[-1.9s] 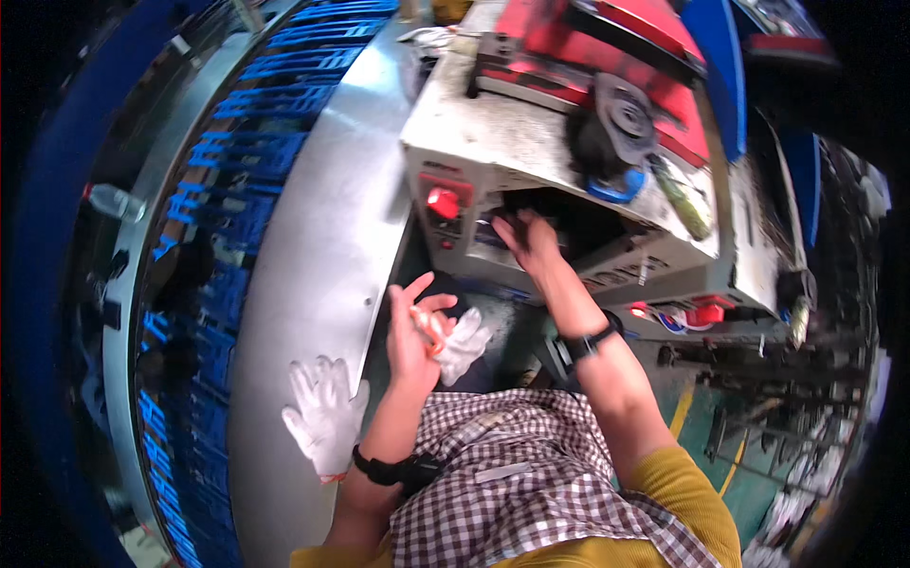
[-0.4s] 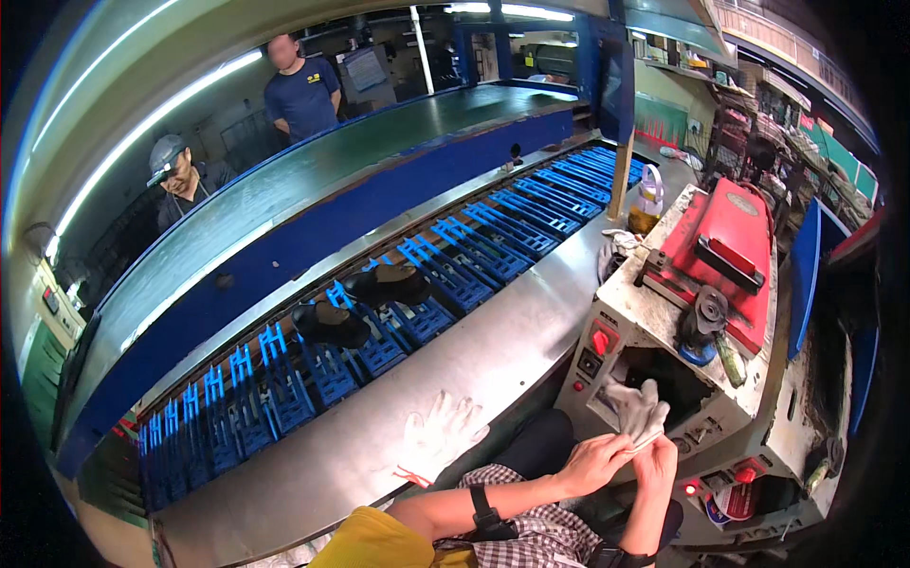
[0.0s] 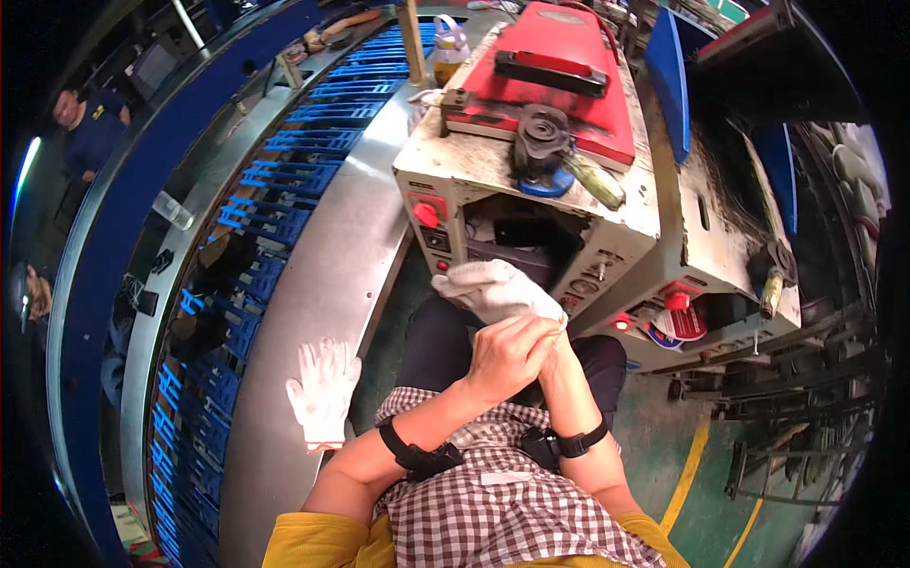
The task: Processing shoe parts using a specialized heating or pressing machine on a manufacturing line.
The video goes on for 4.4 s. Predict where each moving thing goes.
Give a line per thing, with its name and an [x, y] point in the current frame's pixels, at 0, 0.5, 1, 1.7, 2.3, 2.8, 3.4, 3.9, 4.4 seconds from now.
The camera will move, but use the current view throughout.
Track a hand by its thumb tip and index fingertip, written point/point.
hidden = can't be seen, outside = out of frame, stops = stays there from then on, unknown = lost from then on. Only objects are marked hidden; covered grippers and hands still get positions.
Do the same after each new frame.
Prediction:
red press lid with black handle: [552, 74] [552, 74] [552, 74] [558, 57] [590, 31] outside stops
locking lever with tape-wrapped handle: [593, 179] [593, 179] [593, 179] [567, 195] [497, 174] stops
white work glove with orange cuff: [324, 392] [324, 392] [324, 392] hidden hidden hidden [335, 396] [358, 316] [400, 310]
left hand: [552, 337]/[553, 328] [571, 347]/[572, 340] [511, 337]/[502, 313] [580, 108]/[591, 85] [584, 6]/outside [487, 48]/[507, 3] [333, 448]/[311, 437] [362, 339]/[349, 330] [414, 329]/[404, 320]
right hand: [497, 293]/[455, 282] [528, 260]/[483, 244] [582, 262]/[554, 238] [577, 204]/[571, 174] [458, 247]/[434, 224] [452, 272]/[450, 264] [447, 334]/[441, 320] [367, 359]/[362, 318] [422, 338]/[414, 295]

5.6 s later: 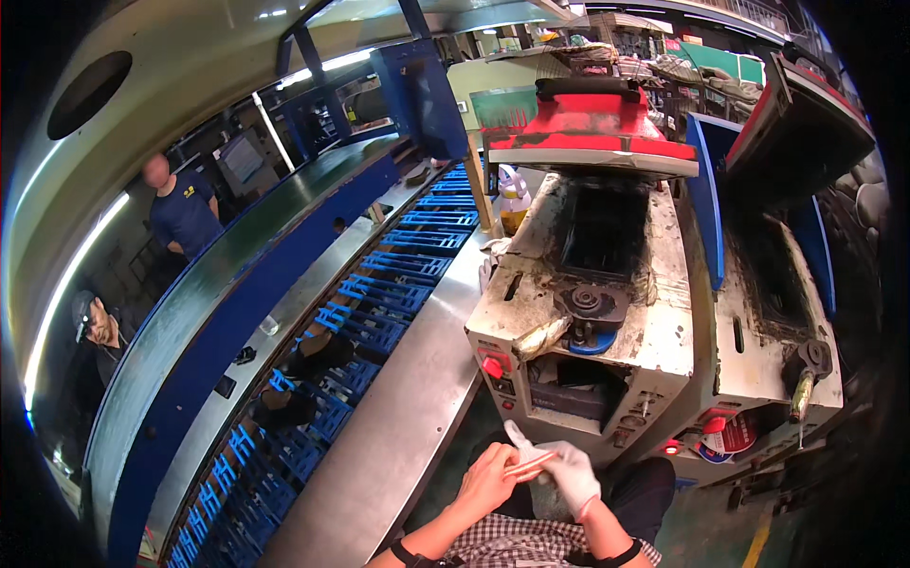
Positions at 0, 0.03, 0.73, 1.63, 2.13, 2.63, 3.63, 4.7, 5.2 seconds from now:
white work glove with orange cuff: [525, 452] [525, 451] [516, 421] [410, 348] hidden hidden hidden hidden hidden
left hand: [514, 468]/[507, 461] [511, 468]/[506, 461] [498, 438]/[503, 452] [400, 337]/[389, 305] [460, 371]/[462, 348] [443, 370]/[468, 352] [552, 453]/[542, 423] [495, 376]/[482, 372] [358, 340]/[326, 329]
right hand: [541, 459]/[534, 452] [546, 456]/[538, 451] [522, 465]/[520, 456] [439, 397]/[439, 389] [475, 457]/[474, 447] [465, 466]/[466, 455] [514, 488]/[503, 473] [578, 439]/[575, 418] [610, 450]/[609, 440]

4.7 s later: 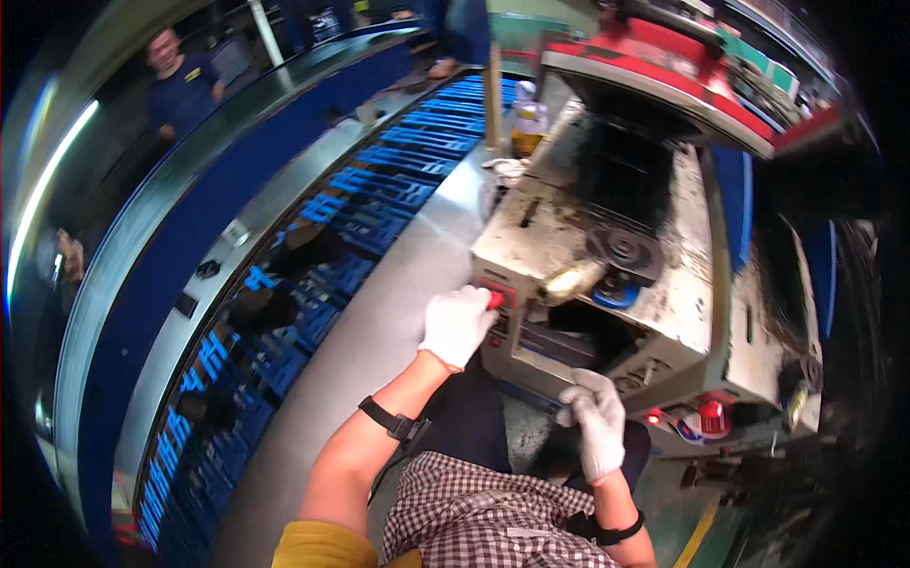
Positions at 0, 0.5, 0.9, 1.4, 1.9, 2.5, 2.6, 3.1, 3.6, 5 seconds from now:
red press lid with black handle: [661, 71] [661, 71] [661, 71] [661, 71] [661, 71] [688, 92] [668, 91] [645, 172] [648, 189] [634, 170]
locking lever with tape-wrapped handle: [572, 281] [572, 281] [572, 281] [572, 281] [572, 281] [572, 281] [572, 281] [572, 274] [646, 315] [675, 312]
black leather shoe on a last: [306, 248] [310, 244] [308, 248] [423, 228] [666, 197] [648, 174] [639, 154] hidden hidden hidden
left hand: [495, 311]/[481, 304] [339, 250]/[303, 235] [304, 249]/[306, 239] [369, 233]/[394, 216] [570, 109]/[535, 68] [708, 36]/[708, 38] [689, 48]/[688, 42] [666, 188]/[641, 195] [678, 212]/[644, 212] [262, 280]/[271, 278]
right hand: [583, 400]/[581, 375] [603, 413]/[601, 401] [551, 396]/[548, 381] [495, 306]/[511, 247] [673, 159]/[646, 166] [616, 164]/[640, 154] [626, 188]/[636, 175] [538, 302]/[516, 273] [665, 320]/[639, 309] [687, 334]/[701, 315]

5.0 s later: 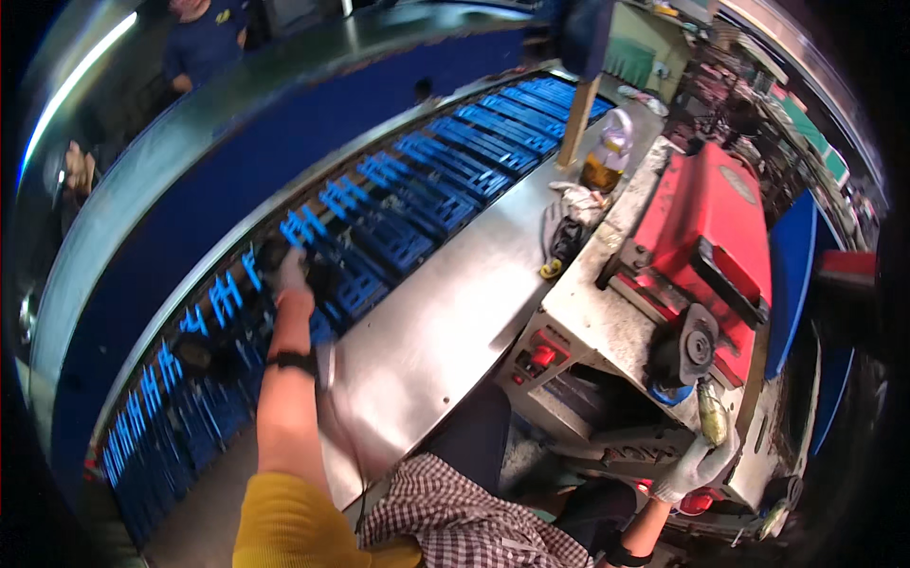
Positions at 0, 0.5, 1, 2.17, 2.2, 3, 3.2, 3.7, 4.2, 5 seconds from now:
black leather shoe on a last: [284, 266] [514, 331] [802, 455] [841, 440] [841, 440] hidden hidden hidden hidden hidden
left hand: [296, 246]/[307, 245] [436, 403]/[499, 337] [843, 421]/[838, 324] unknown
right hand: [713, 433]/[731, 420] [561, 504]/[605, 430] [814, 509]/[817, 455] [773, 516]/[791, 491] [765, 521]/[784, 499] unknown

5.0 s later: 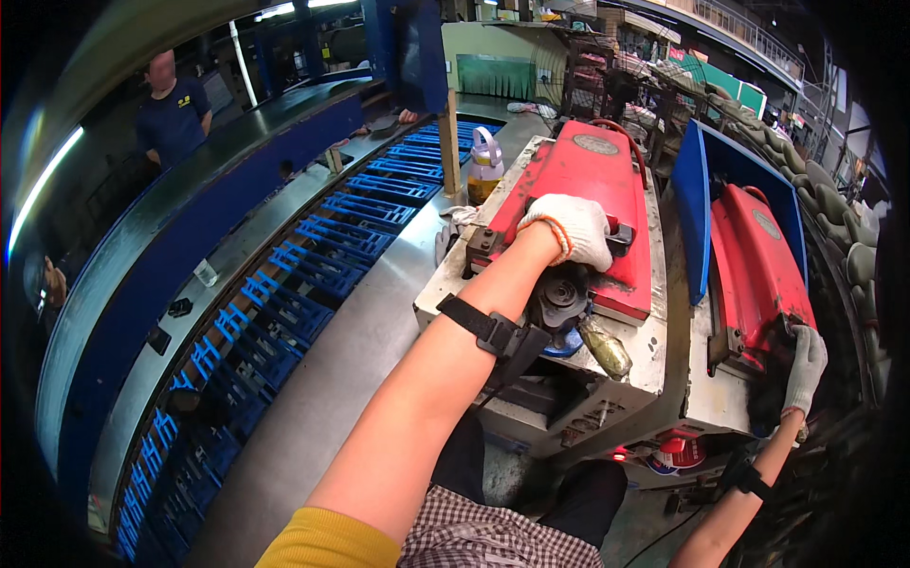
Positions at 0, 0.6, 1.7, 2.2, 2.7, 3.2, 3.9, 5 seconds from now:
left hand: [595, 263]/[591, 246] [595, 263]/[591, 247] [595, 263]/[592, 246] [598, 263]/[594, 246] [595, 261]/[590, 246] [594, 261]/[590, 246] [597, 263]/[590, 245] [617, 268]/[586, 260]
right hand: [804, 331]/[798, 333] [805, 332]/[798, 333] [805, 332]/[798, 333] [806, 332]/[800, 332] [805, 330]/[799, 329] [805, 330]/[798, 331] [806, 333]/[798, 333] [600, 341]/[591, 317]

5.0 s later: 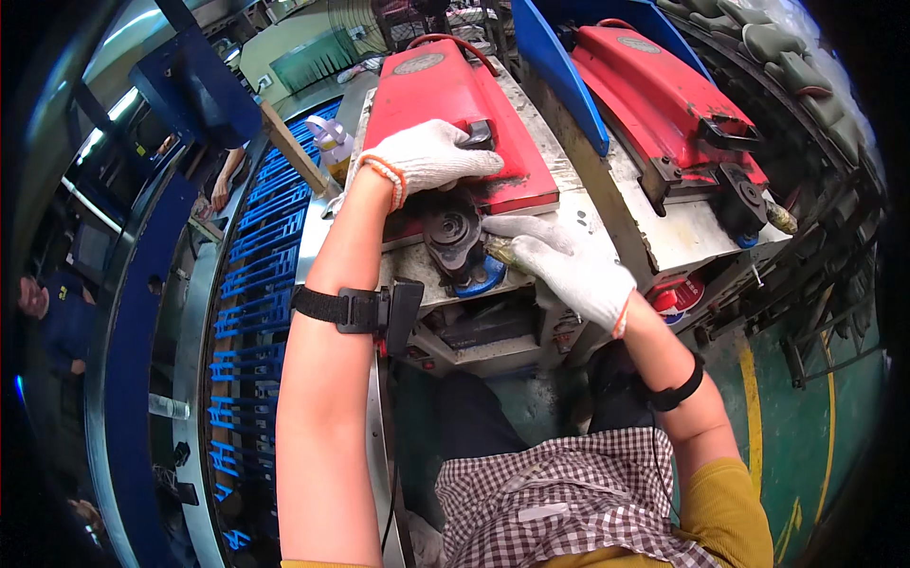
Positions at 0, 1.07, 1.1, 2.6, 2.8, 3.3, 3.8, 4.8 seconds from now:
red press lid with black handle: [441, 121] [449, 109] [456, 106] [462, 103] [435, 112] [450, 126] outside [427, 7]
locking lever with tape-wrapped handle: [512, 253] [531, 253] [540, 254] [560, 249] [473, 312] [415, 300] stops
black leather shoe on a last: hidden hidden hidden hidden hidden hidden [430, 133] [250, 289]
left hand: [498, 166]/[462, 177] [512, 166]/[477, 155] [518, 167]/[484, 154] [532, 172]/[510, 155] [495, 176]/[460, 170] [436, 109]/[425, 97] [373, 5]/outside [245, 265]/[253, 270]
right hand: [519, 249]/[500, 228] [510, 237]/[487, 233] [517, 235]/[494, 232] [554, 218]/[530, 216] [461, 283]/[445, 272] [429, 331]/[410, 294] [416, 160]/[415, 119] [591, 191]/[589, 160]

